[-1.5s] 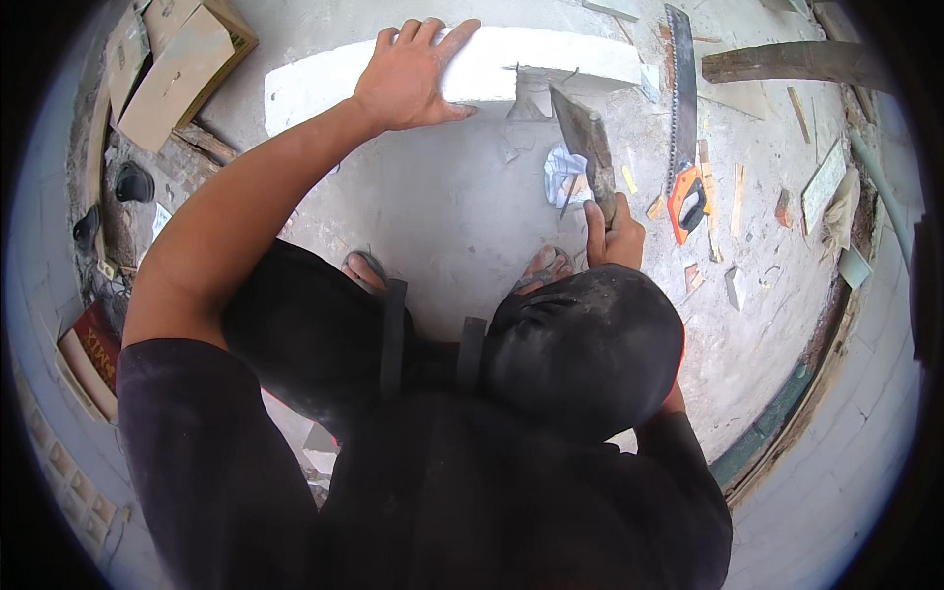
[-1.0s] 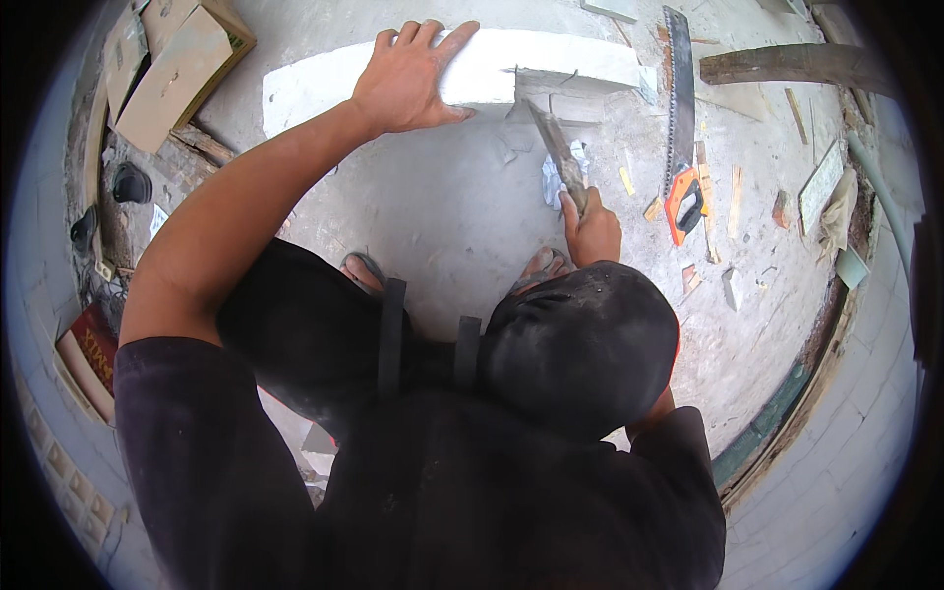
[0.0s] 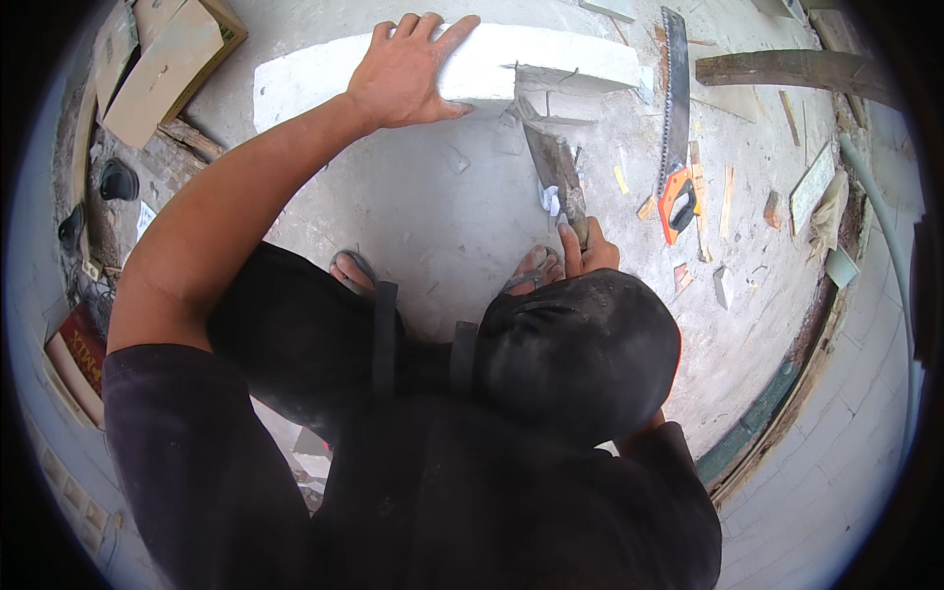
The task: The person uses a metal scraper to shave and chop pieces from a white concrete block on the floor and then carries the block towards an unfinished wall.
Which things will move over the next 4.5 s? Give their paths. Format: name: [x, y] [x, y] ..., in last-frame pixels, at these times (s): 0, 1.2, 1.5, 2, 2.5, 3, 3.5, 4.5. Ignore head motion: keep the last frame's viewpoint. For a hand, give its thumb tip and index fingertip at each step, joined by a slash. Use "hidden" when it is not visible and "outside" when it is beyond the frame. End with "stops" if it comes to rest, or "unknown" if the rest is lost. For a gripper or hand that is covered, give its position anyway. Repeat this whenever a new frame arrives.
white concrete block: [451, 74] [452, 79] [427, 59] [424, 62] [412, 64] [408, 61] [414, 64] [424, 63]
hatchet-like metal scraper: [563, 184] [580, 179] [568, 165] [556, 128] [511, 81] [533, 67] [535, 90] [510, 72]
left hand: [456, 95]/[470, 16] [452, 114]/[466, 24] [434, 102]/[391, 18] [458, 79]/[378, 24] stops
right hand: [562, 228]/[573, 232] [562, 219]/[567, 222] [560, 198]/[564, 202] [547, 160]/[548, 170] [502, 117]/[518, 121] [513, 116]/[522, 126] [520, 130]/[523, 142] [514, 101]/[522, 117]

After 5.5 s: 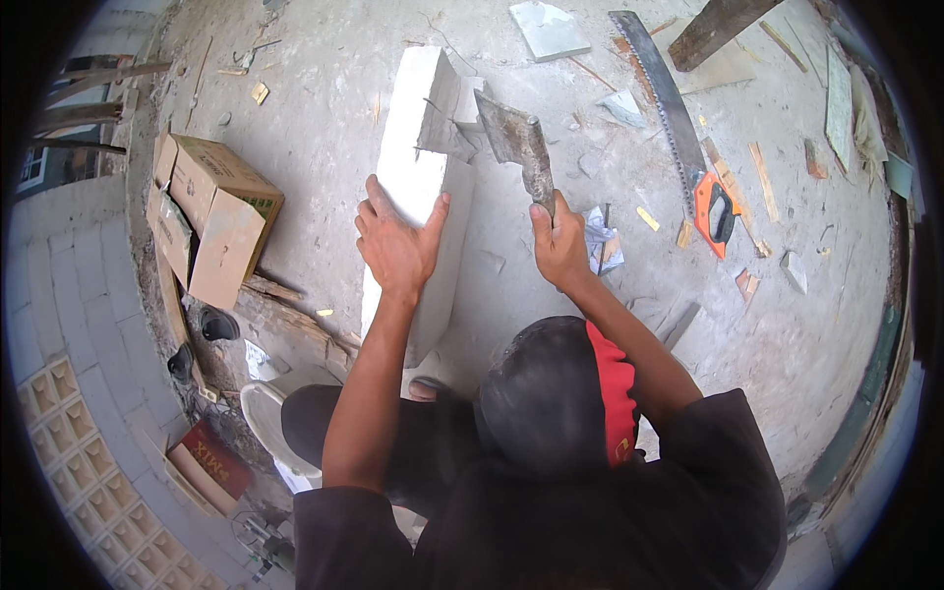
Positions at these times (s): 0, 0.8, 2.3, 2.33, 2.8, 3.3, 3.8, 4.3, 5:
white concrete block: [417, 201] [425, 196] [423, 194] [423, 197] [424, 196] [427, 195] [422, 200] [419, 215] [427, 221]
hatchet-like metal scraper: [528, 155] [507, 161] [515, 151] [519, 143] [522, 138] [505, 165] [530, 151] [564, 207] [528, 182]
left hand: [447, 201]/[369, 182] [444, 200]/[370, 179] [440, 203]/[363, 183] [439, 204]/[362, 184] [443, 202]/[365, 181] [444, 200]/[369, 179] [444, 212]/[365, 184] [414, 245]/[367, 173] [432, 238]/[371, 174]
right hand: [526, 204]/[536, 217] [531, 180]/[549, 198] [538, 175]/[556, 184] [540, 175]/[556, 186] [539, 179]/[556, 193] [527, 183]/[550, 195] [541, 180]/[565, 199] [577, 244]/[589, 258] [559, 207]/[581, 200]

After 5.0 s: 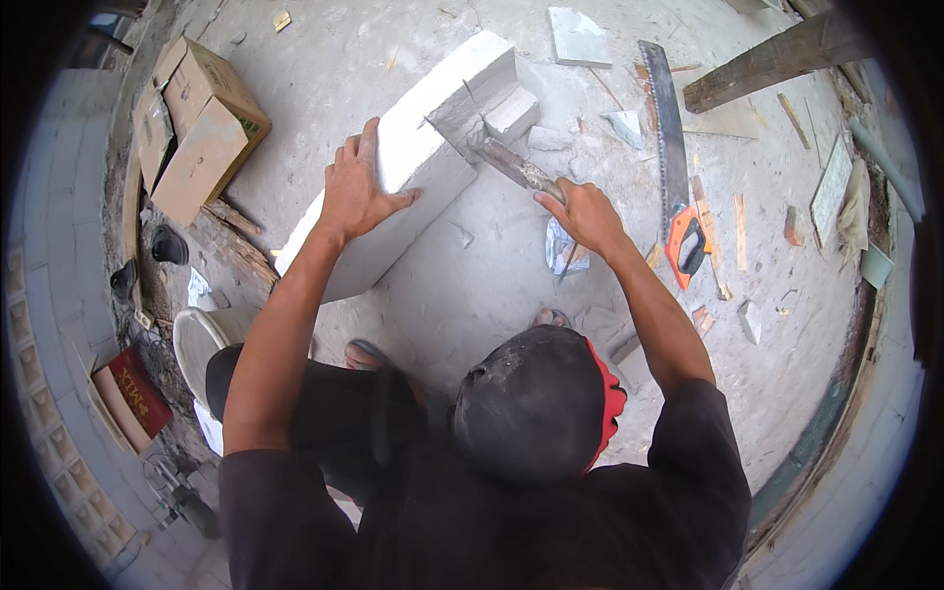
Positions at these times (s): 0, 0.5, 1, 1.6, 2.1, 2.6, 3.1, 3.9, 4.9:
hatchet-like metal scraper: [519, 168] [516, 155] [536, 162] [540, 163] [541, 165] [502, 179] [504, 183] [532, 174] [522, 179]
right hand: [543, 199]/[565, 199] [532, 200]/[554, 201] [542, 192]/[565, 193] [549, 205]/[573, 210] [524, 221]/[528, 226] [491, 218]/[502, 225] [493, 224]/[505, 236] [519, 227]/[517, 241] [514, 214]/[528, 230]

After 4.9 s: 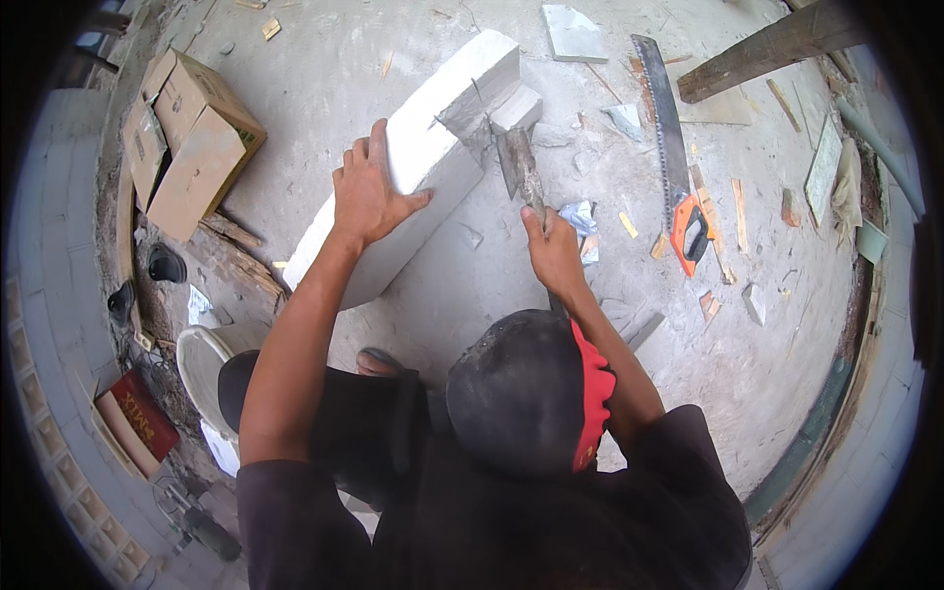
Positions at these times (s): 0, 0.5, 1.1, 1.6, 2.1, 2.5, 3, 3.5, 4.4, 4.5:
white concrete block: [411, 177] [406, 176] [400, 174] [405, 157] [400, 156] [405, 156] [406, 157] [397, 156] [348, 165] [350, 161]
hatchet-like metal scraper: [524, 177] [526, 173] [520, 184] [583, 194] [587, 198] [587, 198] [587, 198] [584, 183] [517, 169] [504, 163]
small grey concrete chunk: [552, 136] [552, 136] [552, 136] [552, 136] [523, 127] stops
right hand: [519, 212]/[533, 227] [507, 220]/[511, 235] [521, 219]/[527, 235] [552, 205]/[555, 186] [527, 144]/[516, 136] [505, 177]/[501, 155] [491, 173]/[478, 167] [541, 188]/[537, 173] [534, 224]/[547, 220] [520, 216]/[533, 211]

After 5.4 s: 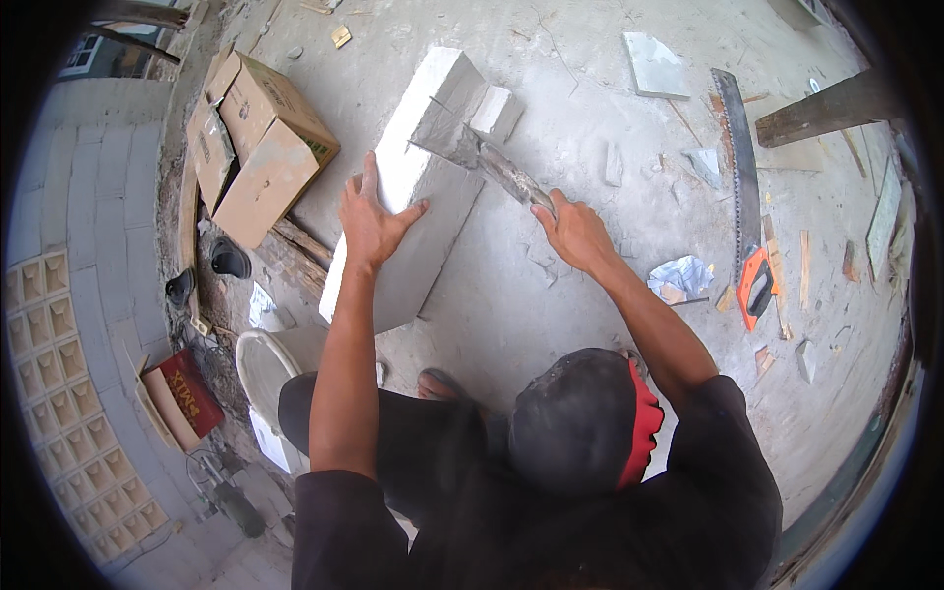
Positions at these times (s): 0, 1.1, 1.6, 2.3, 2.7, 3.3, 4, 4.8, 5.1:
hatchet-like metal scraper: [515, 177] [500, 165] [508, 149] [504, 160] [496, 154] [505, 163] [504, 168] [499, 162] [509, 157]
left hand: [422, 205]/[364, 154] [416, 196]/[362, 149] [407, 192]/[356, 147] stops
right hand: [536, 210]/[552, 205] [527, 197]/[549, 195] [527, 190]/[548, 191] [529, 192]/[551, 193] [520, 194]/[544, 196] [524, 186]/[546, 192] [523, 185]/[545, 191] [522, 183]/[546, 189] [526, 191]/[548, 197]

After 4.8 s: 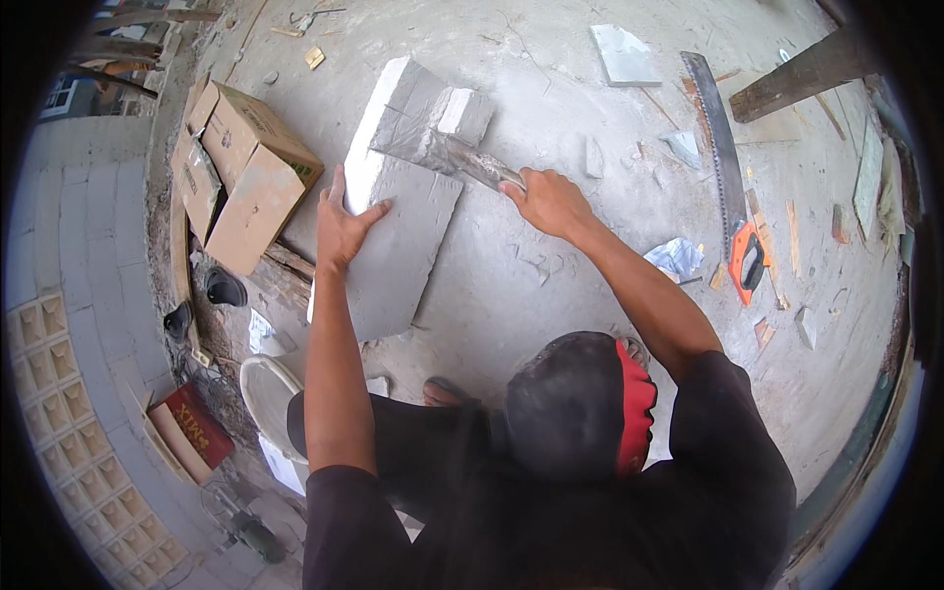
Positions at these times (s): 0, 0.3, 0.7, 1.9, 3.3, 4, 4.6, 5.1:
hatchet-like metal scraper: [481, 167] [488, 161] [484, 172] [486, 162] [491, 147] [490, 153] [472, 162] [467, 136]
left hand: [387, 203]/[334, 166] [391, 204]/[341, 168] [392, 203]/[339, 165] [406, 195]/[350, 156] [396, 203]/[344, 165] stops

